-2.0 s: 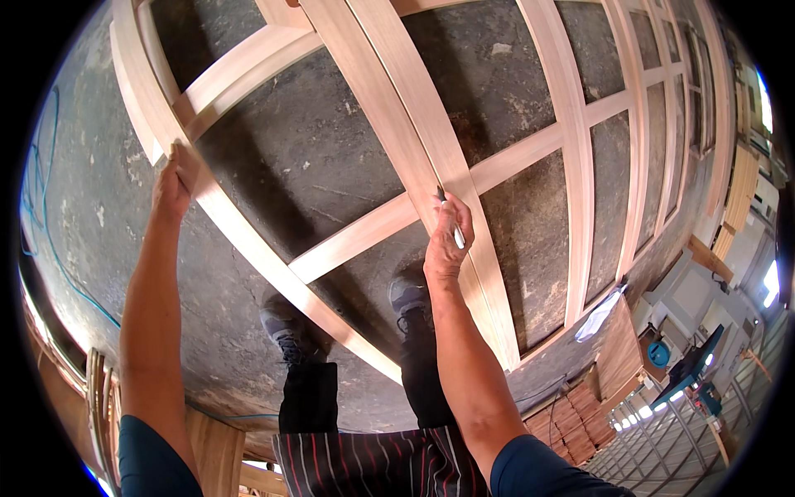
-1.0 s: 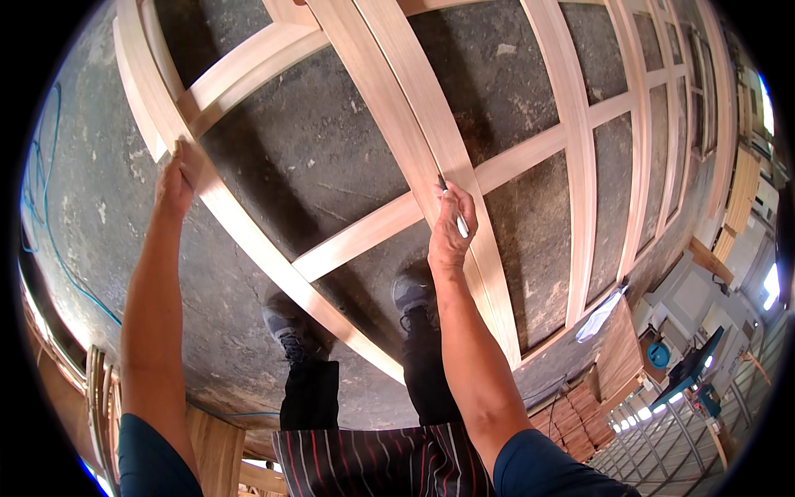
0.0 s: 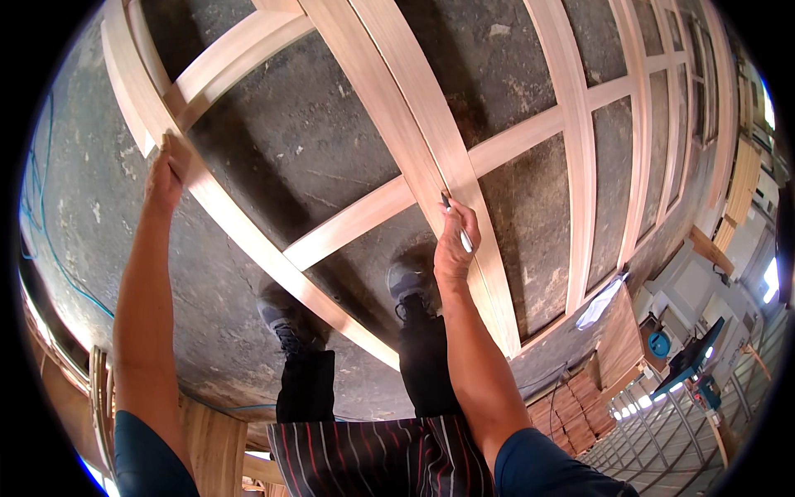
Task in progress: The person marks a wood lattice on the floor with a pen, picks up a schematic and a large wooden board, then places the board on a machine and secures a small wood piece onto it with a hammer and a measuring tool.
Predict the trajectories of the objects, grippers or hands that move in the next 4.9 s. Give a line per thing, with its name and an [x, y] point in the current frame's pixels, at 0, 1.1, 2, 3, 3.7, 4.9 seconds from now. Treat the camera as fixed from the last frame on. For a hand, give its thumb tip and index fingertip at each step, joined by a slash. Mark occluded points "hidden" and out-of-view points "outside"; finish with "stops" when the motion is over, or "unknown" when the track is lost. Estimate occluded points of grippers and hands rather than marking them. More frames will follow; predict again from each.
white marker pen: [458, 225] [476, 327] [493, 460] hidden outside [601, 466]
left hand: [162, 138]/[176, 134] [253, 343]/[254, 338] [232, 473]/[231, 463] outside [681, 276]/[684, 268] [625, 449]/[627, 435]
right hand: [452, 209]/[448, 201] [458, 310]/[454, 299] [482, 467]/[477, 462] [448, 479]/[443, 476] outside [596, 471]/[595, 466]

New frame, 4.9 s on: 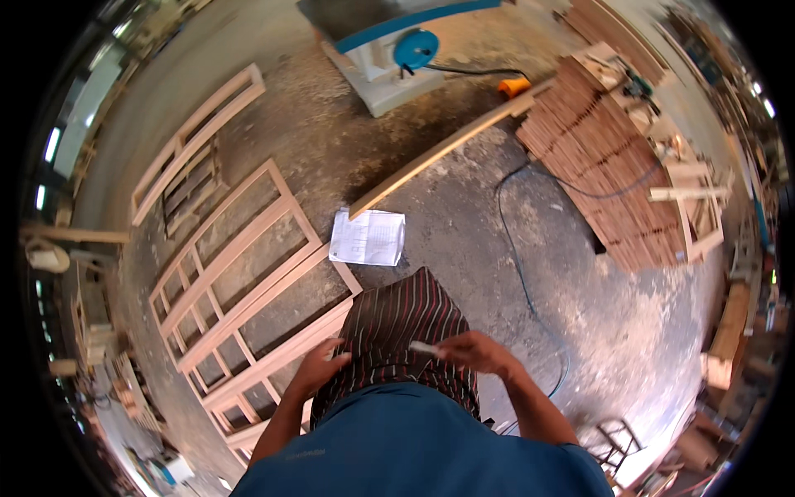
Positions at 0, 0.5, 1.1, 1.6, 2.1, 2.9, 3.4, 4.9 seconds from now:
white marker pen: [429, 349] [426, 298] hidden hidden hidden hidden hidden hidden
white paper schematic sheets: [368, 237] [368, 237] [368, 237] [368, 237] [368, 237] [365, 240] [397, 249] [662, 156]
left hand: [346, 357]/[342, 344] [405, 298]/[405, 297] [389, 240]/[389, 249] [386, 234]/[391, 247] [407, 309]/[400, 317] [414, 310]/[405, 316] [412, 311]/[405, 315] [543, 133]/[528, 147]
right hand: [447, 351]/[442, 347] [430, 299]/[436, 296] [394, 238]/[393, 237] [395, 234]/[398, 239] [432, 237]/[437, 241] [408, 251]/[412, 253] [439, 271]/[435, 267] [679, 177]/[674, 176]

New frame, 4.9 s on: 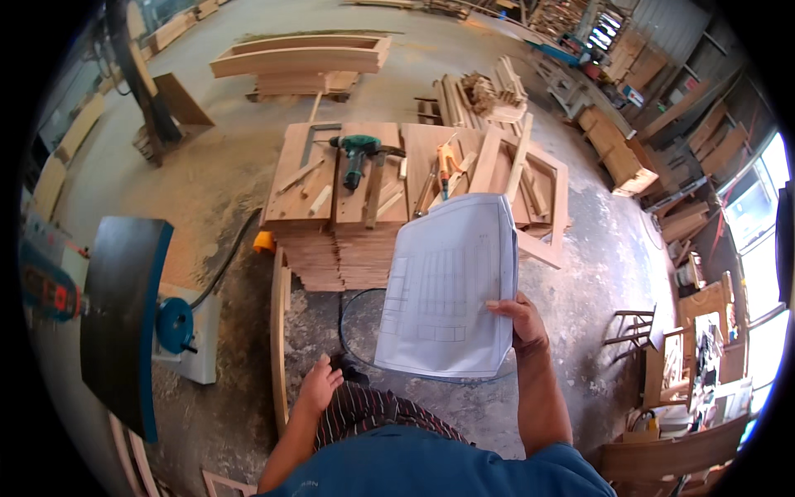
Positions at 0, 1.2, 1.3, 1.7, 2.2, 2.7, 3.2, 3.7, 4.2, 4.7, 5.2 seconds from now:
white paper schematic sheets: [450, 286] [465, 185] [462, 185] [462, 185] [458, 185] [449, 174] [433, 174] [437, 166] stops
long narrow wooden stick: [518, 162] [518, 162] [518, 162] [518, 162] [519, 179] [528, 187] [499, 175] [482, 164] [468, 141] stops
left hand: [323, 357]/[326, 358] [386, 219]/[391, 227] [378, 228]/[383, 235] [343, 305]/[347, 315] [427, 235]/[423, 242] [399, 211]/[396, 206] [381, 212]/[378, 211] [370, 321]/[369, 323] [353, 396]/[356, 394] [347, 462]/[350, 459] [370, 482]/[373, 481]
right hand: [493, 304]/[483, 291] [416, 208]/[398, 204] [409, 202]/[394, 205] [516, 192]/[517, 194] [516, 196]/[517, 199] [508, 218]/[517, 208] [507, 217]/[510, 200] [501, 188]/[506, 177] [363, 229]/[351, 224] [336, 308]/[329, 303] [296, 298]/[299, 300]

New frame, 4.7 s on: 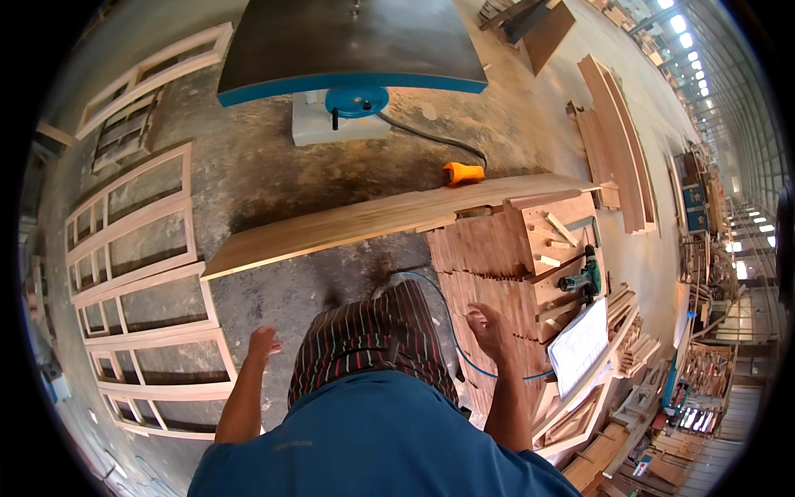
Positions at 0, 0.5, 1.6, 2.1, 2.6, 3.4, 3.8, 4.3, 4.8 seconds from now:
large notched wooden board: [410, 214] [410, 214] [415, 208] [421, 211] [433, 185] [424, 182] [426, 171] [468, 105] [477, 46]
left hand: [273, 329]/[274, 328] [257, 356]/[258, 356] [335, 261]/[336, 246] [332, 265]/[332, 259] [318, 232]/[321, 226] [316, 218]/[316, 217] [299, 222]/[300, 221] [230, 131]/[222, 125] outside
right hand: [471, 316]/[471, 304] [438, 242]/[434, 244] [435, 238]/[438, 242] [435, 233]/[437, 238] [427, 203]/[431, 205] [445, 184]/[443, 189] [451, 184]/[450, 191] [490, 133]/[482, 140] [550, 82]/[541, 87]

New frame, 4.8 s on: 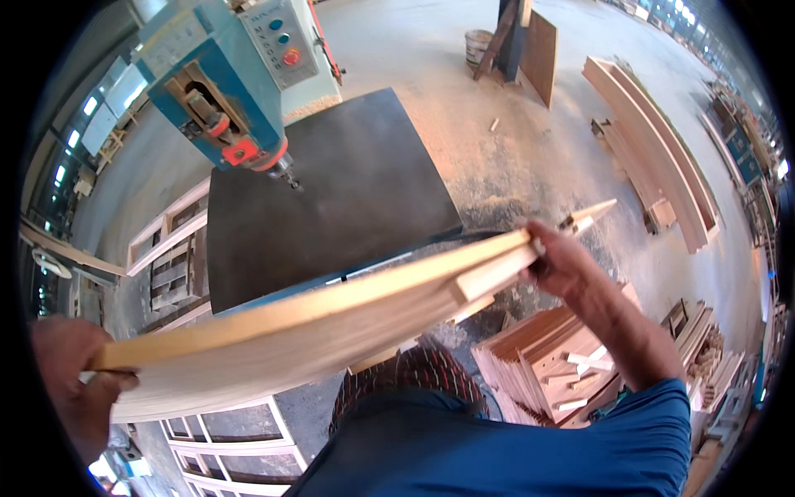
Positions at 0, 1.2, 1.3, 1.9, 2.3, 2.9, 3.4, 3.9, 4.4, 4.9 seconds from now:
large notched wooden board: [342, 333] [339, 317] [342, 315] [325, 338] [311, 313] [319, 293] [301, 286] [288, 272] [265, 265] [267, 266]
left hand: [112, 385]/[101, 367] [149, 324]/[134, 319] [150, 329]/[137, 324] [152, 350]/[130, 355] [143, 292]/[137, 306] [201, 241]/[200, 251] [209, 248]/[206, 246] [260, 213]/[253, 202] [247, 214]/[244, 213] [247, 210]/[244, 213]
right hand: [524, 221]/[514, 233] [468, 317]/[453, 315] [460, 320]/[443, 320] [461, 325]/[443, 320] [454, 324]/[438, 320] [459, 346]/[446, 340] [428, 334]/[421, 331] [395, 311]/[396, 324] [259, 210]/[252, 198] [265, 202]/[266, 195]

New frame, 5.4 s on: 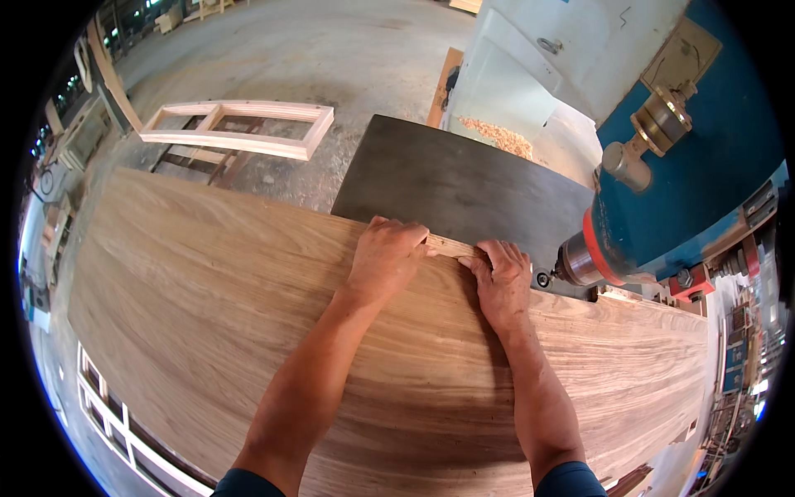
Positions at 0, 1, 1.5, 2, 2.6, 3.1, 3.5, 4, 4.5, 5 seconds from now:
large notched wooden board: [422, 367] [457, 359] [463, 356] [481, 351] [470, 356] [464, 368] [434, 379] [444, 386] [479, 386] [586, 392]
left hand: [428, 245]/[419, 243] [425, 238]/[426, 238] [435, 237]/[430, 242] [440, 238]/[432, 238] [436, 231]/[426, 239] [441, 236]/[425, 234] [434, 238]/[418, 233] [426, 242]/[414, 247] [400, 227]/[398, 231] [389, 187]/[382, 168]
right hand: [469, 258]/[480, 252] [486, 255]/[493, 244] [486, 250]/[491, 244] [489, 248]/[495, 242] [482, 252]/[486, 239] [499, 207]/[511, 187] [456, 193]/[467, 174] [529, 401]/[535, 371] [552, 471]/[571, 450] outside

